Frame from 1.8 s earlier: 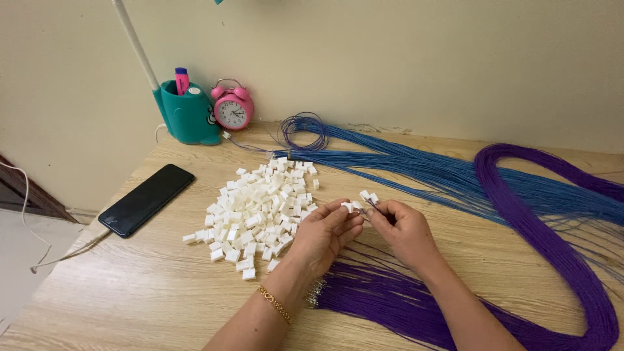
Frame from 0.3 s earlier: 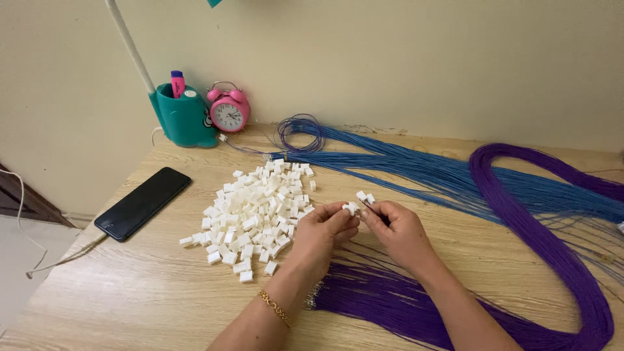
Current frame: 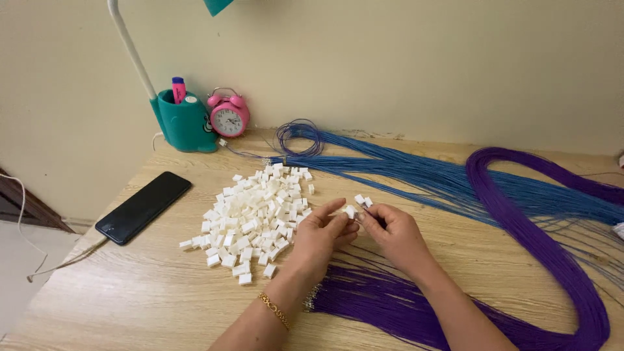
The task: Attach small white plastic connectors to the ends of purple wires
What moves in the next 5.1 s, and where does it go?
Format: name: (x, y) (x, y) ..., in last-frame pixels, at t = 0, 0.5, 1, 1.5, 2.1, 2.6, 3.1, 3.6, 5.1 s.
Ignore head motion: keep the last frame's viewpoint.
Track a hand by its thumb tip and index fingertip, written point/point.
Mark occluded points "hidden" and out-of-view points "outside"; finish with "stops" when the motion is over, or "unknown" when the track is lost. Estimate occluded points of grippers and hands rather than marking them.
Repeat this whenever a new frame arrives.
left hand: (347, 217)/(347, 205) (350, 220)/(349, 205) (328, 216)/(332, 200) (319, 193)/(316, 188) (338, 209)/(344, 194) (351, 212)/(355, 209) (346, 216)/(349, 206) (341, 212)/(344, 201) (345, 215)/(341, 200)

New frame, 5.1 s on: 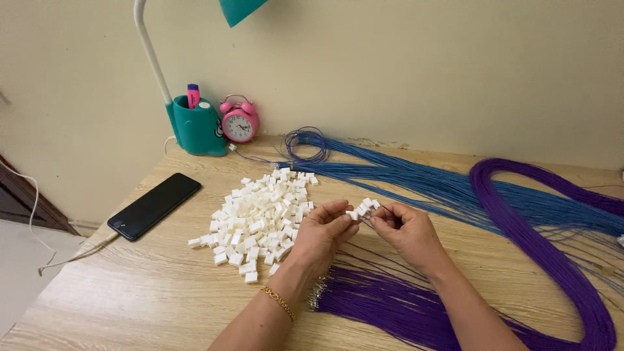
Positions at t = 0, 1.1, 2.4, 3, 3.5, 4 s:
left hand: (350, 218)/(346, 203) (353, 222)/(349, 205) (351, 227)/(351, 217) (311, 228)/(312, 217) (322, 232)/(322, 226) (348, 220)/(347, 210)
right hand: (373, 223)/(373, 218) (365, 224)/(366, 219) (363, 226)/(362, 223) (374, 213)/(372, 209) (366, 217)/(363, 217) (368, 219)/(359, 216)

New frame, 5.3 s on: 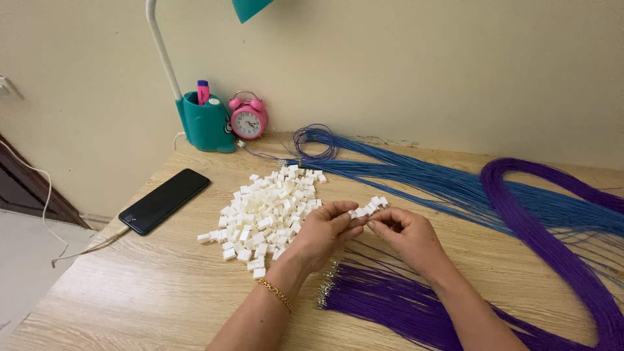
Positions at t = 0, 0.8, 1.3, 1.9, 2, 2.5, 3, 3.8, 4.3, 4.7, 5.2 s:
left hand: (351, 216)/(357, 206) (352, 209)/(347, 211) (354, 211)/(349, 210) (356, 214)/(352, 210) (356, 215)/(352, 211) (355, 217)/(352, 212) (356, 217)/(352, 212) (357, 215)/(353, 213) (359, 216)/(354, 212) (352, 221)/(350, 215) (331, 202)/(335, 189)
right hand: (371, 225)/(369, 219) (373, 226)/(373, 220) (373, 226)/(373, 220) (372, 225)/(372, 221) (371, 225)/(371, 222) (368, 228)/(370, 223) (370, 227)/(371, 222) (369, 224)/(370, 225) (368, 224)/(368, 221) (363, 257)/(369, 249) (366, 260)/(375, 259)

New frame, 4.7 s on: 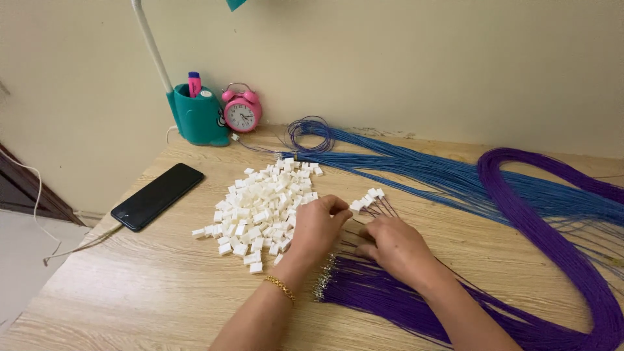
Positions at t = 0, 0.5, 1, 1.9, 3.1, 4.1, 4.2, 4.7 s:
white plastic connector: hidden hidden (314, 211) (346, 212) hidden (355, 217) (356, 217) (350, 206)
left hand: (349, 213)/(347, 207) (328, 194)/(332, 181) (316, 219)/(320, 209) (344, 216)/(342, 205) (355, 210)/(356, 200) (356, 207)/(359, 207) (356, 208)/(359, 207) (347, 212)/(349, 196)
right hand: (361, 249)/(367, 240) (363, 252)/(373, 250) (369, 232)/(370, 228) (366, 221)/(364, 225) (369, 216)/(368, 214) (368, 208)/(367, 208) (368, 211)/(368, 208) (372, 211)/(372, 208)

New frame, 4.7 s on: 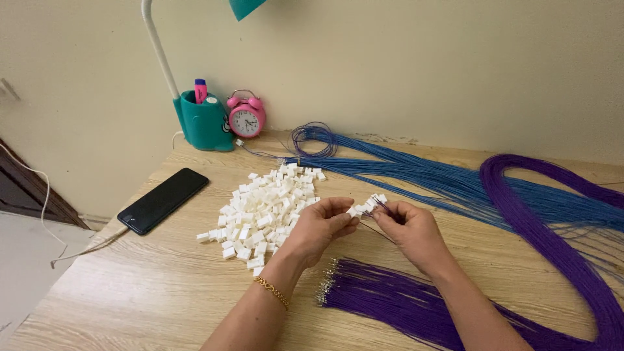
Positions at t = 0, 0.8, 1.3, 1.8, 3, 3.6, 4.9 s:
left hand: (349, 217)/(351, 202) (348, 218)/(353, 206) (350, 220)/(357, 208) (351, 219)/(357, 209) stops

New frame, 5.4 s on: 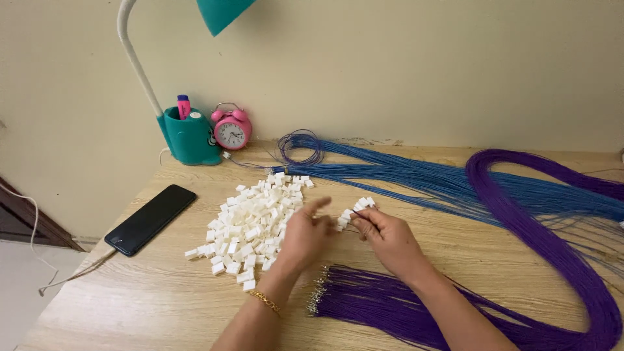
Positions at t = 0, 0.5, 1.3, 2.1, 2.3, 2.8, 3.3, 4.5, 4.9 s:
left hand: (326, 220)/(330, 200) (314, 221)/(313, 215) (342, 215)/(342, 211) (346, 219)/(347, 217) (340, 219)/(343, 210) (339, 218)/(340, 207) (339, 212)/(339, 208) (346, 212)/(342, 212) (346, 213)/(343, 210)
right hand: (356, 218)/(352, 217) (353, 225)/(353, 223) (356, 221)/(352, 221) (357, 222)/(355, 216) (360, 222)/(358, 216) (359, 222)/(358, 221) (359, 223)/(360, 220) (359, 224)/(362, 222) (359, 225)/(363, 224)

